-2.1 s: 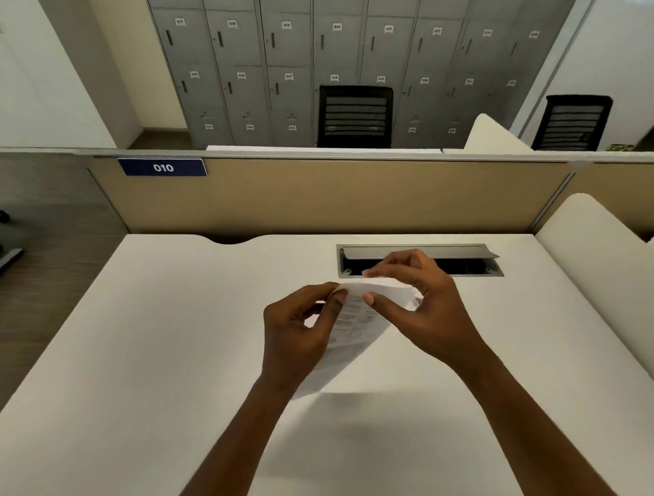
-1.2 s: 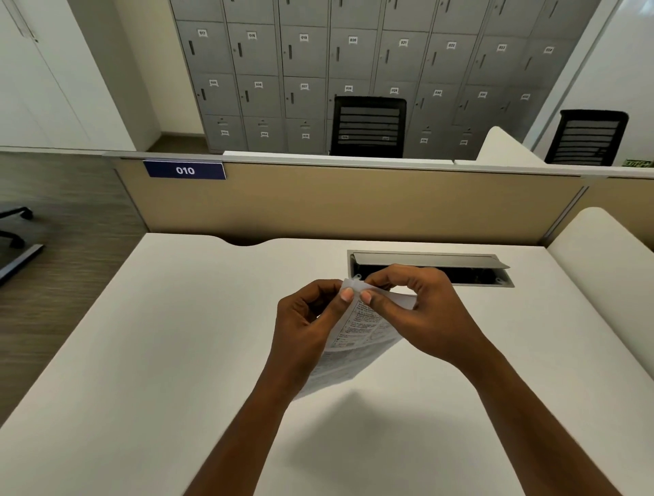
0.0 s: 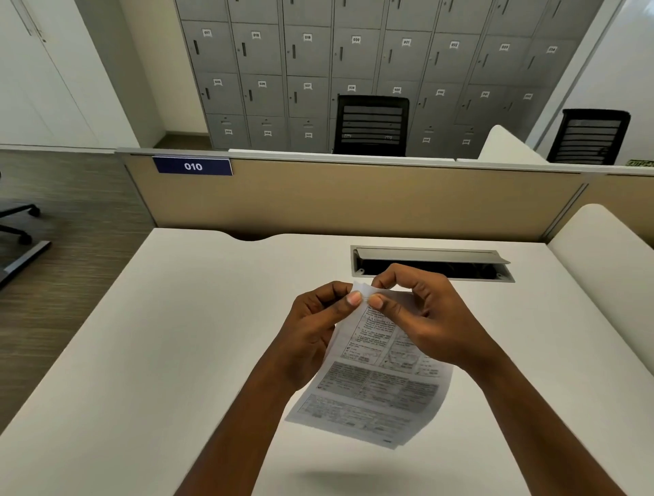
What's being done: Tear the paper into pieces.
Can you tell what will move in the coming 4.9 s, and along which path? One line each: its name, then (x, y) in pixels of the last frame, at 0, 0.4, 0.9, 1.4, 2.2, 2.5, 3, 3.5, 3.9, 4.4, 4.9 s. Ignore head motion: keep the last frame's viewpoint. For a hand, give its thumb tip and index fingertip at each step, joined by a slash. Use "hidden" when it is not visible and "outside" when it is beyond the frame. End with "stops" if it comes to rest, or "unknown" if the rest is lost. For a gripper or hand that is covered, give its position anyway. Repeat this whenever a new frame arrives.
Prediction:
stack of printed paper sheets: (376, 370) (351, 368) (330, 348) (321, 362) (307, 349) (292, 361) (275, 347) (260, 354) (257, 343) (264, 356) (278, 354)
left hand: (357, 292)/(367, 296) (347, 291)/(356, 288) (327, 288)/(338, 281) (321, 285)/(329, 279) (314, 286)/(318, 269) (306, 286)/(309, 268) (284, 275)/(294, 264) (272, 269)/(282, 266) (273, 272)/(284, 265) (282, 274)/(295, 270) (297, 283)/(303, 266)
right hand: (373, 295)/(374, 297) (359, 297)/(361, 287) (348, 290)/(352, 281) (340, 287)/(348, 275) (326, 277)/(337, 271) (315, 275)/(333, 279) (300, 270)/(312, 266) (293, 281)/(301, 261) (280, 270)/(296, 270) (291, 283)/(308, 267) (310, 272)/(325, 275)

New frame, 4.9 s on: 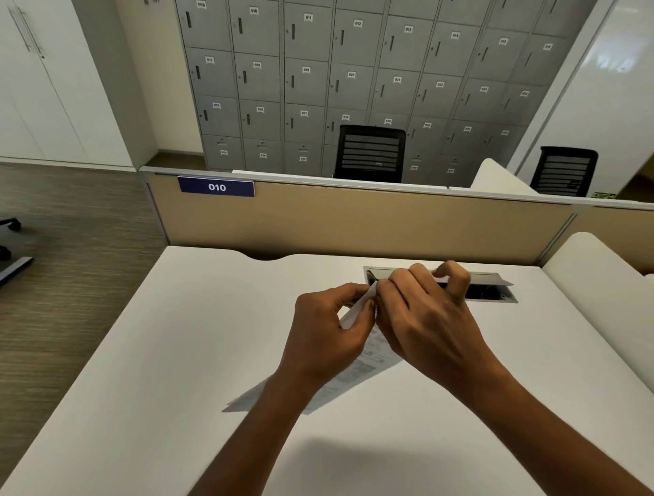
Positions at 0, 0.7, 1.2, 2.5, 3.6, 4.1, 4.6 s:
stack of printed paper sheets: (358, 366) (366, 368) (380, 375) (399, 365) (410, 365) (410, 369) (414, 353)
left hand: (372, 299)/(375, 283) (379, 300)/(381, 286) (390, 294)/(399, 292) (412, 302)/(411, 285) (426, 305)/(420, 290) (420, 293)/(424, 289) (417, 290)/(421, 286)
right hand: (385, 289)/(396, 292) (398, 293)/(403, 295) (399, 304)/(412, 292) (421, 296)/(427, 294) (433, 299)/(445, 298) (440, 296)/(443, 285) (437, 300)/(430, 297)

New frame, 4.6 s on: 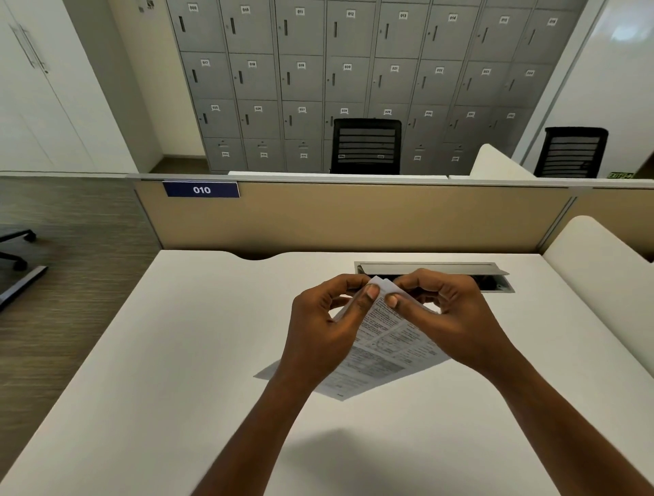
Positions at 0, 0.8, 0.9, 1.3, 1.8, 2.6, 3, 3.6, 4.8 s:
stack of printed paper sheets: (366, 351) (367, 364) (368, 362) (366, 367) (369, 365) (371, 360) (371, 360) (371, 365) (362, 349)
right hand: (389, 296)/(383, 293) (385, 294)/(380, 294) (385, 295)/(381, 294) (386, 298)/(383, 295) (387, 295)/(383, 295) (386, 295)/(383, 297) (388, 295)/(383, 297) (388, 292)/(383, 296) (384, 276)/(392, 274)

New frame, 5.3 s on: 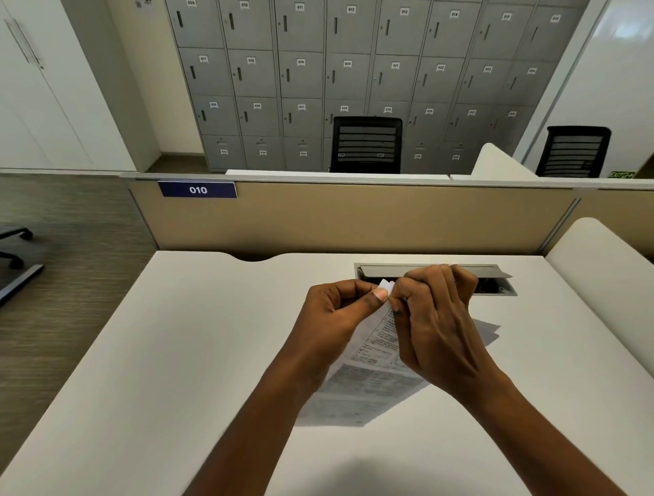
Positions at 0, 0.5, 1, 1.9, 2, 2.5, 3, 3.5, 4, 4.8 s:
stack of printed paper sheets: (373, 365) (380, 367) (369, 353) (367, 369) (368, 364) (373, 367) (386, 382) (387, 346) (362, 326) (331, 349)
left hand: (381, 287)/(395, 300) (386, 287)/(396, 285) (379, 289)/(385, 281) (383, 286)/(387, 281) (383, 289)/(385, 282) (389, 293)/(395, 287) (394, 298)/(397, 290) (387, 298)/(391, 278) (383, 296)/(380, 280) (314, 290)/(317, 280)
right hand: (390, 303)/(400, 290) (397, 290)/(401, 284) (394, 287)/(403, 282) (394, 290)/(403, 284) (396, 291)/(406, 289) (399, 296)/(406, 290) (405, 294)/(410, 290) (413, 287)/(409, 292) (396, 286)/(384, 298) (348, 296)/(352, 293)

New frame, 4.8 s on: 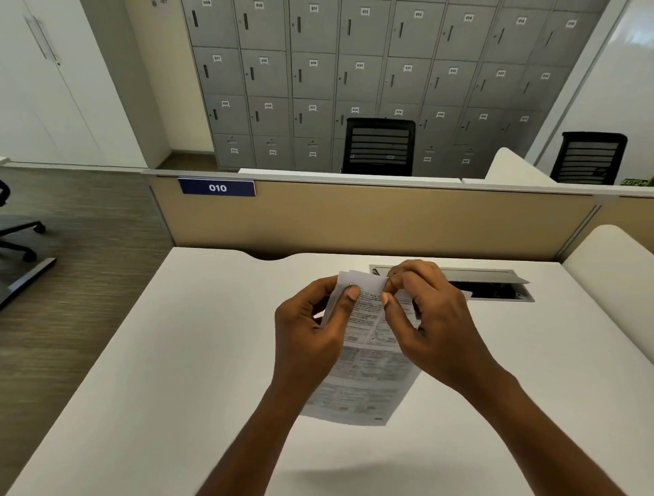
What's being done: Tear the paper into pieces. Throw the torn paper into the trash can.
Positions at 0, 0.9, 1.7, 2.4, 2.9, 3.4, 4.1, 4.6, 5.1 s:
stack of printed paper sheets: (368, 350) (313, 347) (118, 338) (98, 352) (89, 319) (100, 319) (107, 296) (221, 289) (293, 287)
left hand: (351, 290)/(353, 280) (301, 310)/(305, 288) (123, 305)/(135, 291) (89, 325)/(90, 345) (68, 319)/(68, 317) (87, 321)/(70, 318) (94, 269)/(108, 263) (183, 252)/(195, 243) (257, 259)/(262, 248)
right hand: (384, 297)/(388, 294) (318, 287)/(326, 288) (122, 281)/(147, 278) outside (6, 313)/(8, 313) outside/(0, 309) (76, 198)/(77, 194) (261, 260)/(272, 236) (327, 251)/(326, 236)

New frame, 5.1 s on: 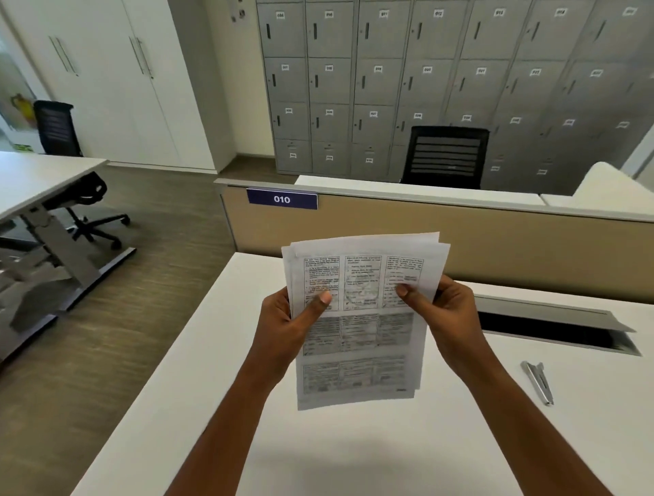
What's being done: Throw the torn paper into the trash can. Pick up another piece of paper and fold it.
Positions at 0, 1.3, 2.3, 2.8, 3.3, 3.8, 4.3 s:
stack of printed paper sheets: (362, 325) (473, 354) (455, 352) (457, 353) (468, 328) (465, 326) (448, 340)
left hand: (327, 292)/(332, 279) (441, 330)/(449, 320) (429, 349)/(432, 335) (428, 354)/(432, 342) (429, 341)/(429, 335) (422, 345)/(414, 330) (399, 336)/(398, 331)
right hand: (402, 288)/(401, 269) (511, 339)/(504, 323) (483, 359)/(484, 340) (482, 361)/(484, 344) (496, 345)/(500, 329) (485, 362)/(493, 339) (511, 350)/(511, 333)

